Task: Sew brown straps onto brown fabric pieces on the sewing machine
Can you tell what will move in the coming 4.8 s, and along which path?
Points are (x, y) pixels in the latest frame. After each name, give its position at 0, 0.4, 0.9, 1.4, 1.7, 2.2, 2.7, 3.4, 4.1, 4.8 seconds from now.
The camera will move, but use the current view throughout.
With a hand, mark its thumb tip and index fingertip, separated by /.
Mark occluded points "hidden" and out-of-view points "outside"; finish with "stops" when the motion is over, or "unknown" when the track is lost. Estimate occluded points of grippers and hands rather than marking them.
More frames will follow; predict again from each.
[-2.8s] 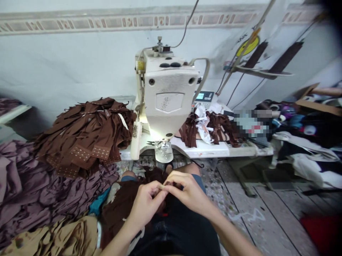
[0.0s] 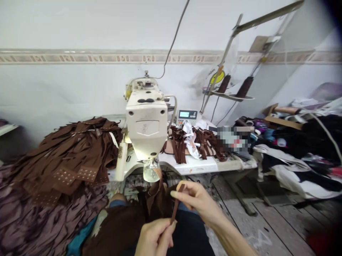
brown fabric piece: (158, 198) (171, 201) (158, 233) (158, 210) (159, 205) (157, 211) (156, 207) (160, 207) (151, 205) (156, 220)
brown strap: (176, 205) (172, 202) (166, 205) (156, 199) (156, 196) (156, 182) (159, 185) (157, 187) (154, 186) (157, 197)
left hand: (171, 227)/(176, 240) (167, 196)/(171, 179) (167, 192)/(168, 177) (148, 193)/(153, 181) (155, 189)/(157, 180) (156, 190)/(157, 181) (152, 189)/(160, 179) (154, 183)/(157, 172) (145, 189)/(141, 181) (154, 206)/(154, 187)
right hand: (173, 194)/(180, 199) (169, 207)/(178, 211) (155, 220)/(163, 225) (151, 246)/(161, 253) (152, 225)/(158, 230) (152, 171)/(155, 176) (162, 187)/(161, 196) (160, 175)/(162, 183) (160, 194)/(157, 203) (164, 185)/(164, 186)

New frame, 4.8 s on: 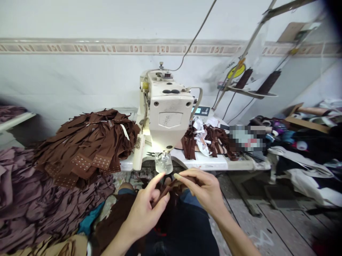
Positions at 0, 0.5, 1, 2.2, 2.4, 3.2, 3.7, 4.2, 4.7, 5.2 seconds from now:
brown fabric piece: (169, 208) (164, 204) (173, 201) (163, 193) (162, 200) (173, 230) (170, 203) (170, 205) (171, 201) (172, 195)
brown strap: (170, 187) (169, 171) (172, 155) (174, 164) (173, 173) hidden hidden hidden hidden hidden
left hand: (167, 195)/(166, 178) (164, 181)/(167, 183) (167, 180)/(171, 169) (133, 186)/(135, 184) (134, 181)/(137, 175) (173, 214)/(179, 215) (164, 185)/(175, 178) (165, 185)/(171, 175) (169, 182)/(172, 171) (171, 179)/(172, 165)
right hand: (178, 176)/(178, 177) (171, 160)/(173, 163) (168, 150)/(167, 150) (172, 175)/(177, 185) (166, 193)/(182, 203) (170, 197)/(176, 208) (166, 163)/(168, 167) (172, 172)/(165, 167) (178, 169)/(174, 163) (175, 167)/(172, 172)

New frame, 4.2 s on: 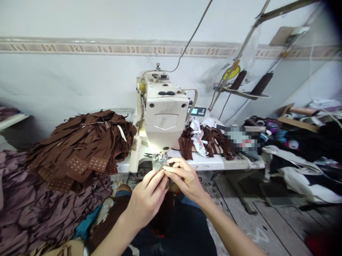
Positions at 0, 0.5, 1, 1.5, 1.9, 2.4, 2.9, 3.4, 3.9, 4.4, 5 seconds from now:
brown fabric piece: (167, 206) (169, 202) (169, 197) (163, 182) (161, 185) (165, 209) hidden hidden hidden hidden hidden
brown fabric piece: hidden hidden hidden hidden (115, 224) (126, 216) (153, 231) (168, 222) (166, 204) (166, 202) (163, 227)
left hand: (162, 187)/(168, 176) (166, 183)/(169, 172) (168, 180)/(169, 166) (165, 213)/(171, 204) (142, 214)/(146, 210) (153, 202)/(151, 195) (161, 209)/(164, 215) (176, 203)/(176, 208) (161, 188)/(171, 177) (167, 190)/(165, 182) (171, 201)/(176, 199)
right hand: (169, 173)/(162, 168) (175, 170)/(171, 164) (172, 168)/(169, 173) (176, 171)/(179, 179) (177, 181)/(183, 186) (180, 184)/(186, 194) (163, 217)/(157, 192) (178, 198)/(179, 197) (163, 167)/(167, 170) (168, 177)/(173, 183) (172, 199)/(167, 193)

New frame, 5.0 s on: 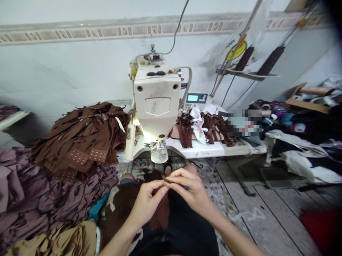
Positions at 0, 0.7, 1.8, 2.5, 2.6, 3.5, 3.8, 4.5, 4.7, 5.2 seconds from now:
brown fabric piece: (160, 210) (157, 216) (166, 189) (166, 175) (167, 175) (155, 175) (164, 181) (163, 197) (162, 193) (158, 213)
left hand: (169, 186)/(174, 185) (170, 193)/(172, 196) (163, 175)/(165, 161) (170, 166)/(167, 153) (169, 166)/(166, 152) (150, 167)/(159, 173) (155, 180)/(159, 181) (154, 194)/(152, 196) (158, 181)/(157, 187) (171, 187)/(167, 196)
right hand: (170, 185)/(165, 180) (169, 188)/(170, 193) (160, 152)/(163, 158) (170, 157)/(163, 160) (169, 158)/(162, 160) (170, 157)/(168, 162) (164, 176)/(165, 172) (181, 173)/(183, 174) (180, 177)/(178, 170) (167, 181)/(170, 184)

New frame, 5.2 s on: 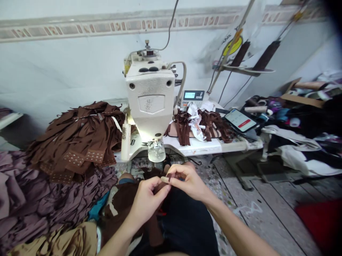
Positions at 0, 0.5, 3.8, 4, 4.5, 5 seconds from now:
brown fabric piece: (156, 212) (162, 189) (158, 172) (162, 171) (164, 182) (163, 181)
brown strap: hidden hidden (181, 188) (171, 184) (162, 176) (159, 160)
left hand: (169, 185)/(165, 195) (160, 173)/(165, 159) unknown
right hand: (165, 180)/(168, 183) (162, 148)/(165, 150) (183, 172)/(186, 176) (173, 193)/(178, 195) (161, 205)/(166, 211) (156, 149)/(161, 152)

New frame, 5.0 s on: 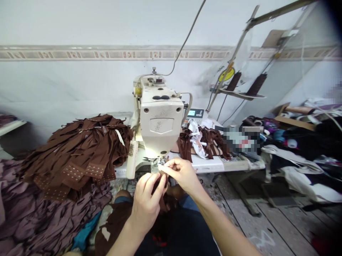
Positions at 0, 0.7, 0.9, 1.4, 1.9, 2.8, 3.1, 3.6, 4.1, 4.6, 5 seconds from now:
brown fabric piece: (166, 203) (167, 207) (168, 208) (170, 202) (153, 205) (160, 216) (168, 212) (170, 203) (158, 200) (156, 199) (159, 213)
brown strap: (163, 178) (166, 182) (167, 183) (168, 187) (162, 178) (166, 176) (167, 161) (167, 156) (169, 171) (179, 168) (176, 196)
left hand: (160, 187)/(166, 176) (160, 186)/(167, 173) (160, 184)/(165, 173) (160, 184)/(165, 169) (151, 179)/(150, 181) (163, 188)/(168, 188) (163, 192)/(166, 178) (166, 183)/(166, 168) (146, 200)/(148, 186) (136, 213)/(135, 214) (141, 203)/(139, 209)
right hand: (160, 166)/(164, 170) (170, 185)/(171, 195) (171, 185)/(169, 195) (173, 177)/(172, 188) (162, 192)/(168, 199) (167, 165)/(168, 167) (165, 157)/(164, 158) (163, 152)/(161, 151) (170, 170)/(167, 170) (184, 178)/(187, 180) (179, 201)/(184, 200)

